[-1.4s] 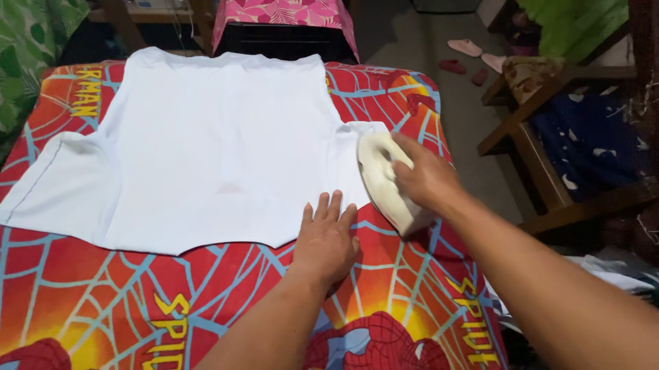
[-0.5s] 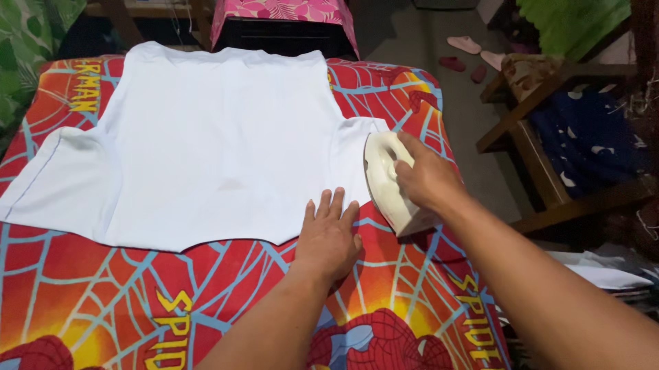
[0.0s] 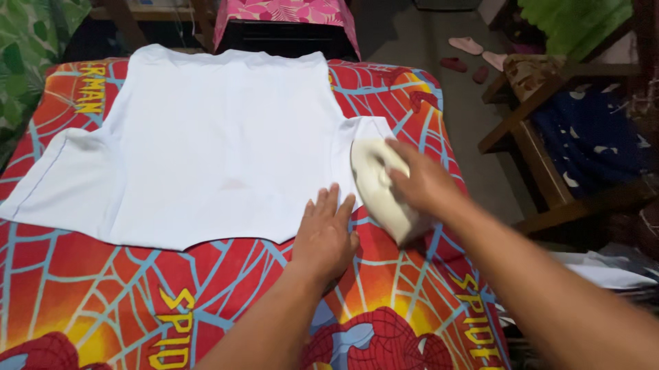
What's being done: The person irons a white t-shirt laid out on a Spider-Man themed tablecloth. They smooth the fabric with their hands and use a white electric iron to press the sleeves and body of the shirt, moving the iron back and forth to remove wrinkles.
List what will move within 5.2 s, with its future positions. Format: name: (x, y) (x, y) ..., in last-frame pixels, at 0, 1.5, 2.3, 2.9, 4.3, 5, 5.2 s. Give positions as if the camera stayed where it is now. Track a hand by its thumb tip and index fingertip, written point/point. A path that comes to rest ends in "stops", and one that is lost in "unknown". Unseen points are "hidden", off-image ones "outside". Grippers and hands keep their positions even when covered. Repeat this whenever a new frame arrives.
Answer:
white electric iron: (386, 189) (360, 193) (347, 191) (336, 207) (229, 234) (112, 277) (121, 236)
left hand: (356, 235)/(351, 196) (331, 247)/(322, 206) (317, 252)/(303, 211) (307, 257)/(288, 211) (158, 271)/(119, 236) (113, 276)/(86, 239) (111, 277)/(86, 240)
right hand: (387, 171)/(388, 138) (362, 179)/(359, 145) (341, 170)/(346, 133) (330, 188)/(331, 149) (229, 227)/(218, 186) (109, 266)/(116, 218) (107, 222)/(117, 178)

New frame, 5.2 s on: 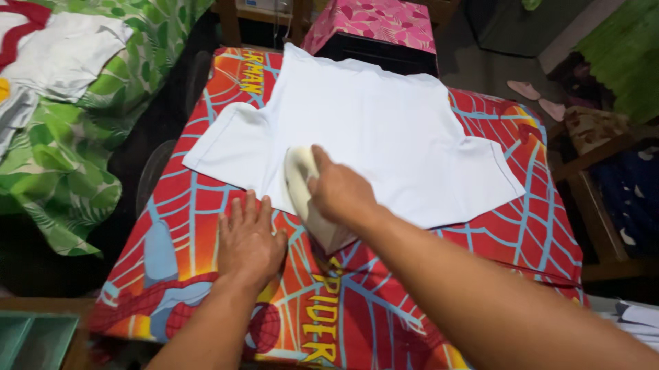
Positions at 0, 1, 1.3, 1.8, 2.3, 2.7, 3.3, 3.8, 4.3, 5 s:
white electric iron: (314, 197) (315, 191) (333, 181) (362, 196) (383, 210) (397, 188) (411, 154) (433, 159) (441, 167) (453, 156)
left hand: (282, 231)/(263, 195) (273, 236)/(265, 196) (292, 217)/(280, 188) (342, 218)/(327, 181) (347, 215)/(340, 181) (358, 224)/(350, 191) (383, 223)/(390, 205) (398, 221)/(401, 201) (406, 205)/(407, 188) (403, 215)/(406, 192)
right hand: (313, 183)/(318, 149) (319, 175)/(325, 145) (336, 167)/(338, 133) (365, 183)/(370, 149) (385, 196)/(390, 163) (406, 171)/(410, 140) (418, 136)/(423, 111) (442, 142)/(450, 116) (451, 150)/(461, 125) (463, 134)/(477, 116)

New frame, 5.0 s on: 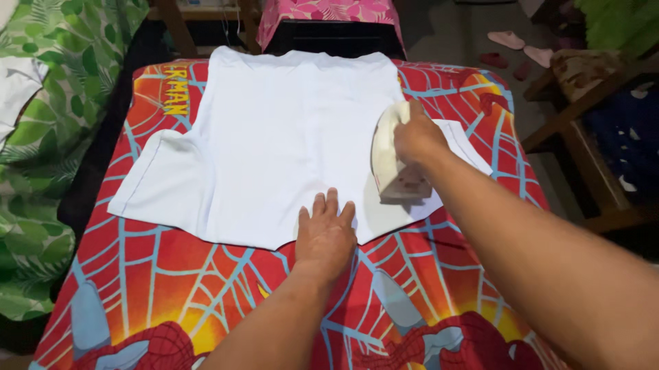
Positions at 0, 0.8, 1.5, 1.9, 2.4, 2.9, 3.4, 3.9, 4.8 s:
white electric iron: (396, 152) (391, 178) (251, 200) (228, 179) (183, 219) (134, 221) (113, 231) (108, 247) (101, 189)
left hand: (348, 230)/(348, 203) (340, 222)/(341, 200) (216, 224)/(224, 200) (204, 231)/(213, 205) (127, 195)/(104, 177) (111, 195)/(95, 194) (108, 207)/(85, 202) (113, 211)/(95, 207) (130, 212)/(126, 214)
right hand: (400, 127)/(415, 101) (390, 154)/(402, 124) (247, 182)/(262, 145) (225, 160)/(241, 126) (182, 207)/(199, 165) (125, 203)/(153, 164) (109, 221)/(132, 177) (101, 235)/(124, 191) (86, 170)/(102, 133)

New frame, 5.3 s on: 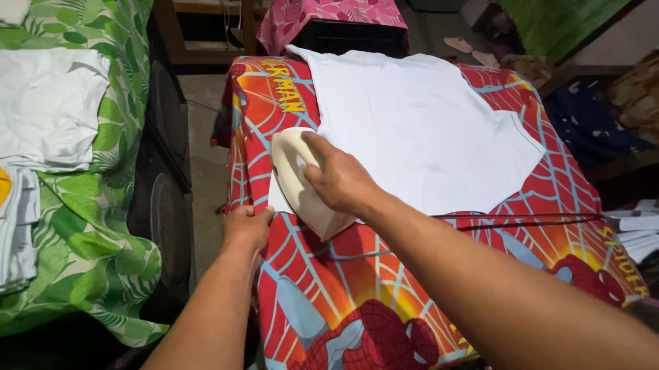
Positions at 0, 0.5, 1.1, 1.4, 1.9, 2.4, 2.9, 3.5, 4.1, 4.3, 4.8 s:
white electric iron: (307, 181) (315, 229) (312, 233) (309, 218) (325, 219) (401, 251) (415, 219) (417, 220) (407, 204) (399, 175) (403, 171)
left hand: (271, 206)/(269, 210) (266, 203)/(268, 210) (270, 206)/(266, 214) (270, 205)/(264, 213) (267, 210)/(263, 214) (355, 212)/(359, 184) (356, 220)/(357, 208) (345, 213)/(350, 209) (364, 217)/(359, 194) (365, 211)/(359, 198) (344, 148)/(330, 125)
right hand: (306, 169)/(307, 134) (325, 221)/(320, 183) (317, 224)/(314, 185) (312, 213)/(308, 173) (329, 205)/(340, 167) (409, 244)/(416, 205) (420, 206)/(423, 175) (420, 208)/(419, 179) (412, 194)/(408, 161) (402, 162)/(397, 133) (411, 162)/(404, 132)

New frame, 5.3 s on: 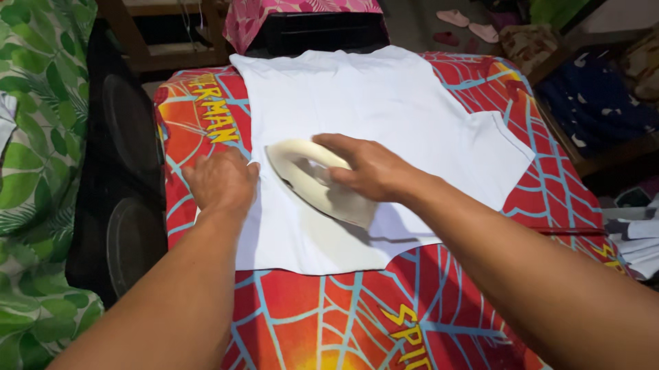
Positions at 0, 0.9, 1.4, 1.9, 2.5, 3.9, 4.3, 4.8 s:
white electric iron: (321, 181) (295, 159) (302, 155) (308, 160) (319, 176) (343, 150) (359, 165) (394, 155)
left hand: (257, 167)/(238, 169) (255, 160)/(233, 160) (254, 159)/(234, 157) (259, 160)/(236, 156) (267, 145)/(261, 126) (307, 171)/(305, 135) (313, 168)/(311, 134) (362, 187)/(352, 149)
right hand: (329, 175)/(316, 137) (297, 151)/(289, 114) (310, 150)/(302, 112) (311, 151)/(311, 115) (322, 166)/(330, 129) (347, 133)/(356, 101) (362, 144)/(371, 111) (397, 137)/(404, 107)

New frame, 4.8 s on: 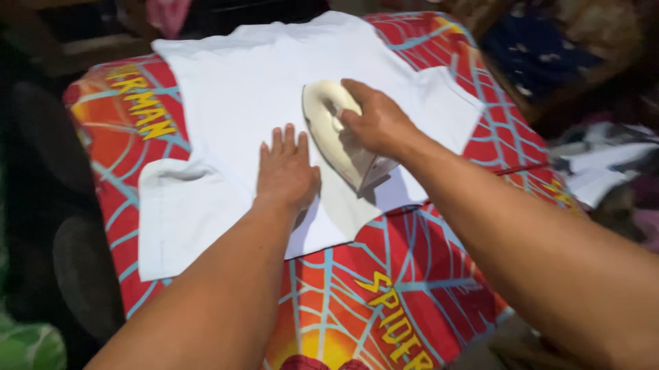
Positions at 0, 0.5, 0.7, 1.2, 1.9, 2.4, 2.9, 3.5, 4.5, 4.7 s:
white electric iron: (341, 134) (369, 128) (380, 138) (389, 130) (397, 114) (417, 131) (414, 127) (408, 123) (438, 153) (456, 207)
left hand: (315, 171)/(301, 133) (337, 159)/(320, 125) (355, 167)/(339, 128) (362, 170)/(343, 133) (385, 157)/(370, 119) (388, 158)/(374, 122) (389, 160)/(374, 123) (389, 159)/(373, 123) (395, 196)/(380, 153) (385, 215)/(365, 175)
right hand: (341, 114)/(345, 82) (374, 112)/(374, 83) (382, 118)/(381, 87) (394, 114)/(393, 83) (404, 96)/(405, 68) (423, 110)/(435, 83) (416, 100)/(433, 77) (413, 98)/(427, 76) (440, 133)/(446, 104) (464, 194)/(467, 157)

